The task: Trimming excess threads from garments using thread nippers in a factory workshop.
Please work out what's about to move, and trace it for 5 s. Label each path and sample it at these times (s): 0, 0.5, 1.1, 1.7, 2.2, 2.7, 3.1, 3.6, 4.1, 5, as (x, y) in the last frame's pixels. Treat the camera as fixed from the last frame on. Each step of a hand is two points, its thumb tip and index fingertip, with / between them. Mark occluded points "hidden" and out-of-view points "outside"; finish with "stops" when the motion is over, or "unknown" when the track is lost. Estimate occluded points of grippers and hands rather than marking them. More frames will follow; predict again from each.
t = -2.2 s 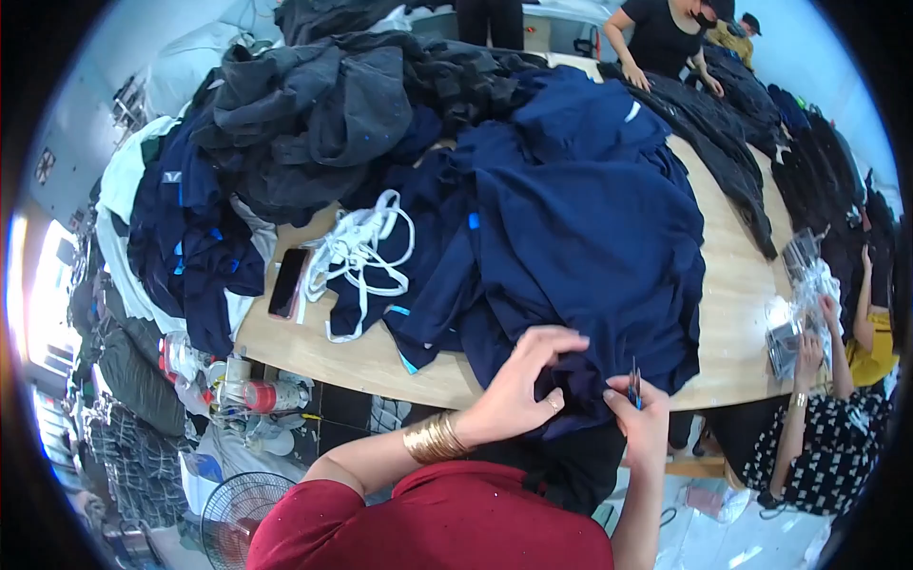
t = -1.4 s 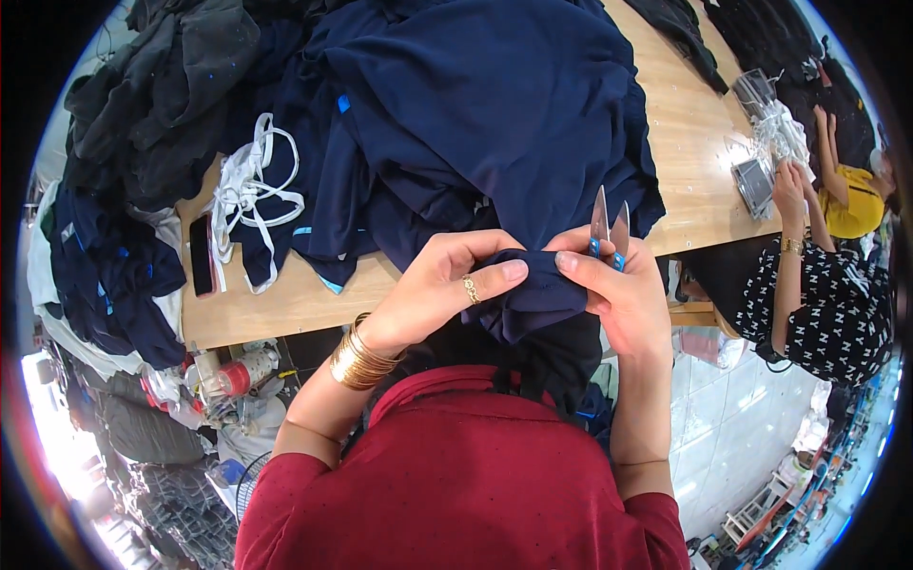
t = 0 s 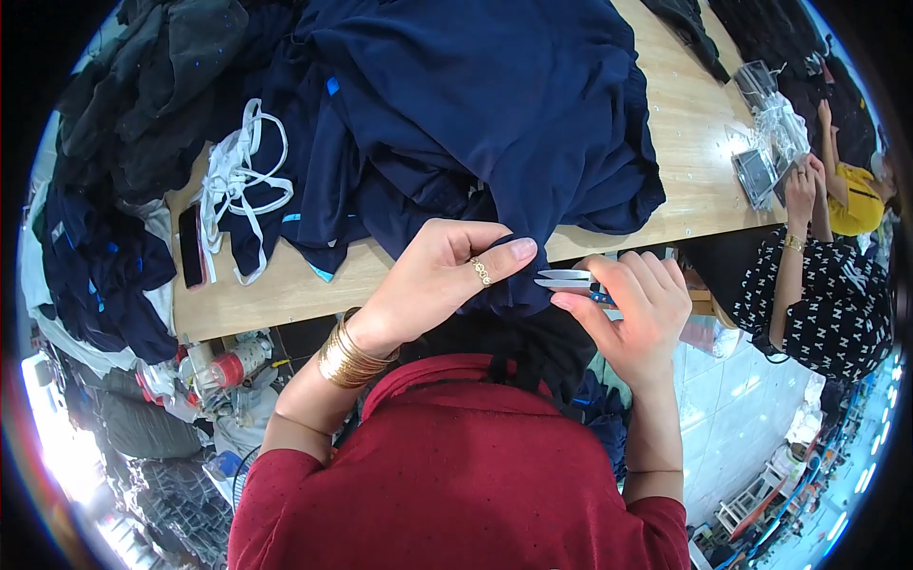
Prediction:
navy blue garment: (499, 114) (498, 112) (500, 122) (497, 118) (493, 122) (459, 90) (418, 107) (413, 99) (407, 90) (479, 119)
blue-handled thread nippers: (582, 282) (593, 267) (710, 207) (699, 215) (641, 216) (599, 212) (589, 245) (565, 219) (556, 238) (547, 262)
left hand: (532, 243)/(530, 274) (532, 270)/(532, 270) (417, 199)/(428, 180) (375, 155)/(412, 155) (483, 193)/(491, 163) (511, 202)/(508, 219) (522, 208)/(518, 214) unknown
right hand: (556, 300)/(593, 274) (548, 290)/(553, 250) (689, 200)/(681, 197) (676, 211)/(669, 195) (608, 217)/(599, 214) (556, 201)/(563, 185) (541, 219)/(557, 211) (522, 200)/(545, 192) (517, 216)/(527, 215) (523, 273)/(548, 250)

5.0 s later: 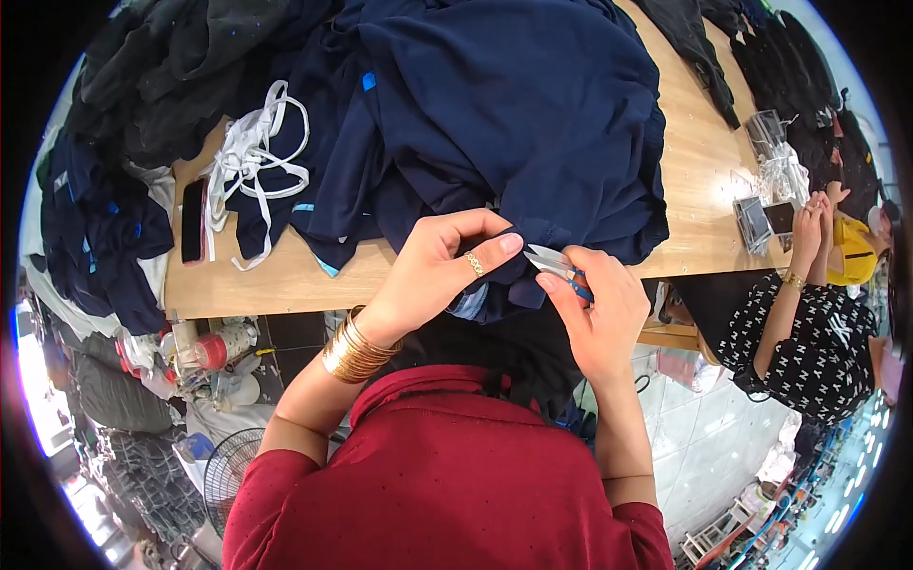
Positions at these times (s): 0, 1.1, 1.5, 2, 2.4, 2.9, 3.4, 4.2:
navy blue garment: (521, 128) (518, 121) (519, 124) (519, 124) (518, 126) (523, 126) (462, 103) (497, 100)
blue-handled thread nippers: (565, 272) (575, 268) (563, 267) (575, 269) (563, 279) (566, 272) (607, 279) (656, 146)
left hand: (515, 241)/(511, 248) (513, 235)/(508, 243) (514, 240)/(510, 244) (512, 233)/(503, 249) (513, 225)/(509, 248) (519, 226)/(524, 248) (542, 267)/(539, 265) (508, 236)/(509, 240)
right hand: (541, 280)/(567, 260) (549, 273)/(577, 255) (538, 276)/(567, 257) (551, 273)/(579, 257) (539, 283)/(569, 265) (541, 278)/(570, 260) (568, 264)/(577, 234) (619, 134)/(624, 118)

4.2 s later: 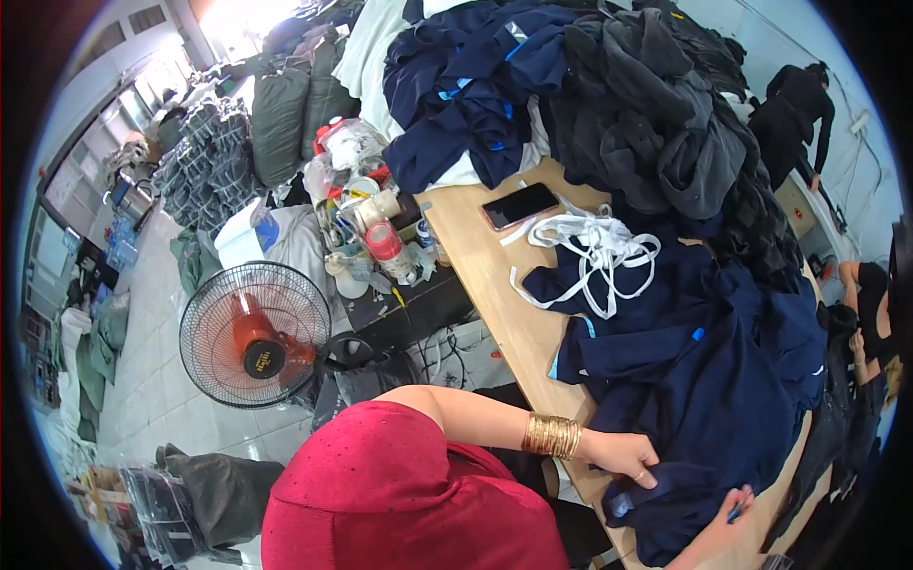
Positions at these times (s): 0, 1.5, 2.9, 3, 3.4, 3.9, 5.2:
navy blue garment: (720, 420) (712, 426) (729, 437) (730, 437) (730, 443) (730, 440) (730, 435)
blue-handled thread nippers: (736, 512) (647, 515) (644, 506) (642, 509) (633, 507) stops
left hand: (650, 479)/(643, 480) (643, 487)/(641, 482) (623, 471)/(624, 470) (627, 477)/(624, 477) (623, 478)/(620, 479) (625, 480)/(623, 482) (621, 487)/(627, 486)
right hand: (732, 491)/(741, 486) (651, 492)/(650, 496) (642, 488)/(644, 493) (642, 489)/(642, 493) (632, 487)/(637, 490) (627, 495)/(636, 495) (625, 496)/(634, 498)

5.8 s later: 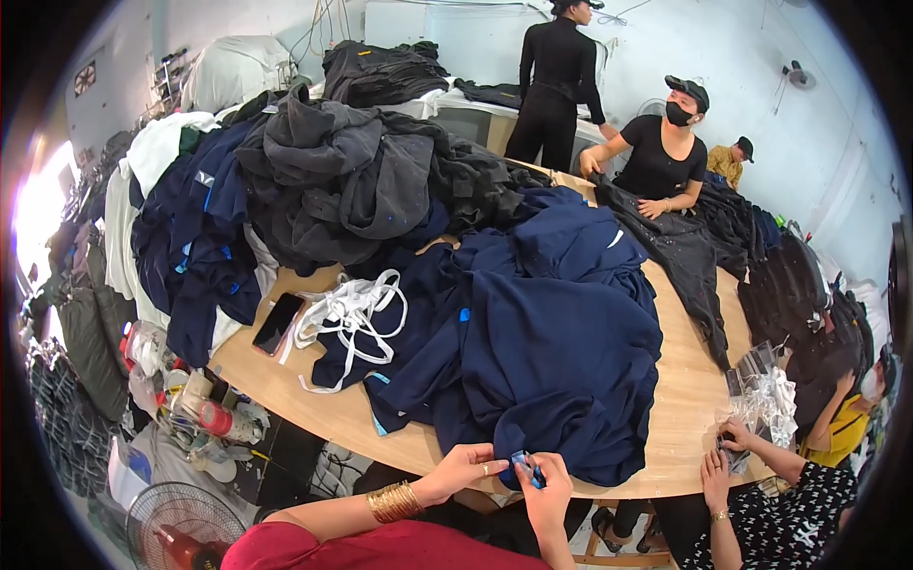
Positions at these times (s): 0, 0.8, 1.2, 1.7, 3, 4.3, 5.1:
navy blue garment: (561, 359) (553, 350) (526, 352) (525, 350) (524, 349) (524, 349) (532, 347)

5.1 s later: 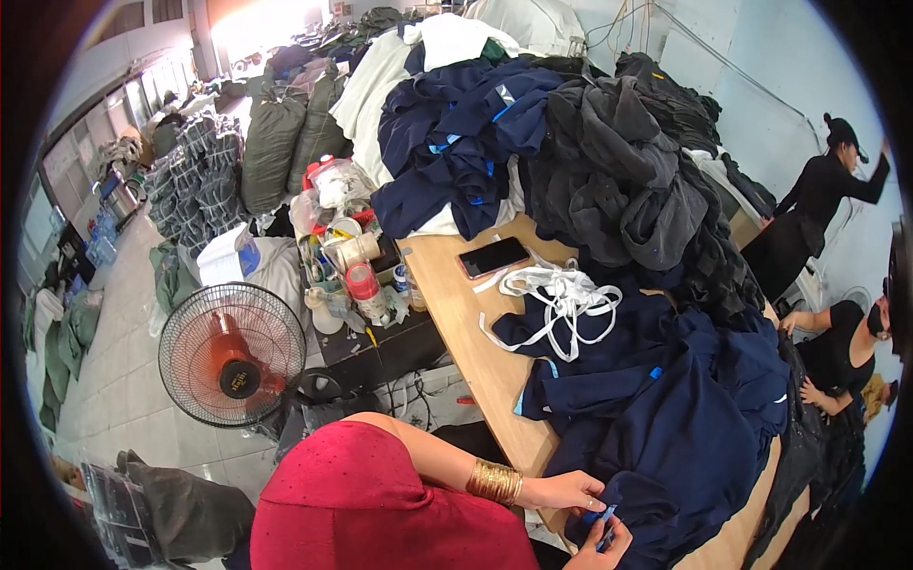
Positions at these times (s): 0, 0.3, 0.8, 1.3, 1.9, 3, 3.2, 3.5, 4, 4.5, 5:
navy blue garment: (685, 437) (685, 438) (685, 441) (685, 444) (682, 434) (672, 480) (671, 481) (670, 483) (665, 481) (659, 479) (678, 473)
blue-handled thread nippers: (606, 537) (605, 536) (605, 536) (601, 540) (601, 529) outside outside outside outside outside outside
left hand: (604, 507)/(605, 512) (604, 508)/(606, 512) (604, 507)/(600, 513) (602, 510)/(595, 516) (602, 505)/(595, 510) (618, 500)/(618, 511) (621, 502)/(619, 513) (622, 494)/(621, 506) (620, 471)/(625, 478) (588, 451)/(592, 456) (618, 493)/(619, 499)
right hand: (602, 518)/(611, 520) (602, 519)/(611, 520) (602, 519)/(611, 520) (600, 523)/(608, 524) (600, 517)/(609, 519) (606, 558)/(617, 555) (603, 558)/(615, 555) (603, 557)/(614, 555) (599, 551)/(615, 547) (619, 560)/(631, 559) (715, 568)/(712, 569)

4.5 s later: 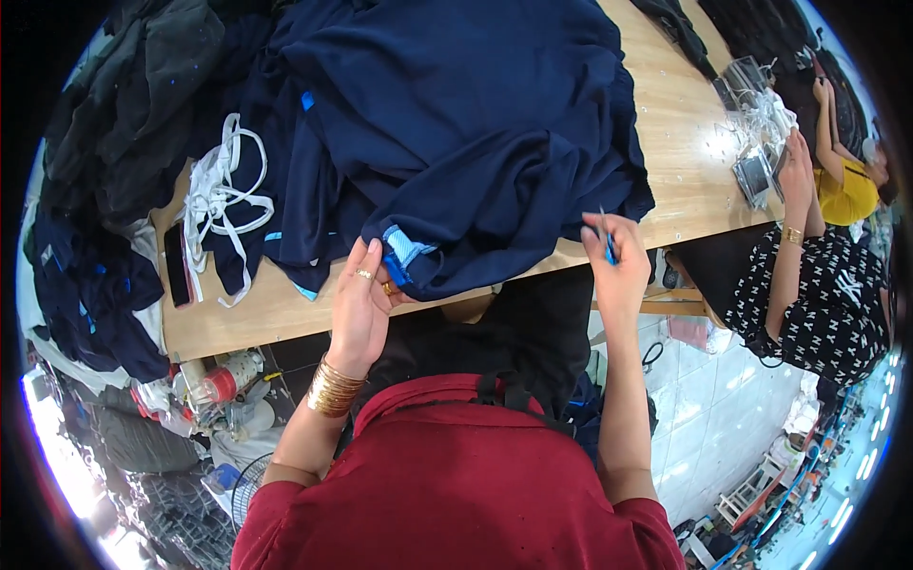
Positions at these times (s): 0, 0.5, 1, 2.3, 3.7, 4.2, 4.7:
navy blue garment: (478, 135) (468, 115) (456, 92) (492, 103) (483, 117) (492, 118) (499, 120)
blue-handled thread nippers: (609, 245) (734, 165) (570, 161) (601, 238) (568, 271) (570, 275) (563, 263)
left hand: (370, 243)/(390, 228) (442, 233)/(460, 228) (354, 178)/(351, 157) (492, 204)/(534, 218) (437, 212)/(469, 219) (480, 219)/(496, 222) (496, 238)/(497, 235)
right hand: (583, 233)/(594, 215) (701, 136)/(698, 137) (545, 150)/(548, 140) (584, 210)/(585, 214) (524, 264)/(545, 223) (532, 256)/(543, 241) (533, 267)/(559, 245)

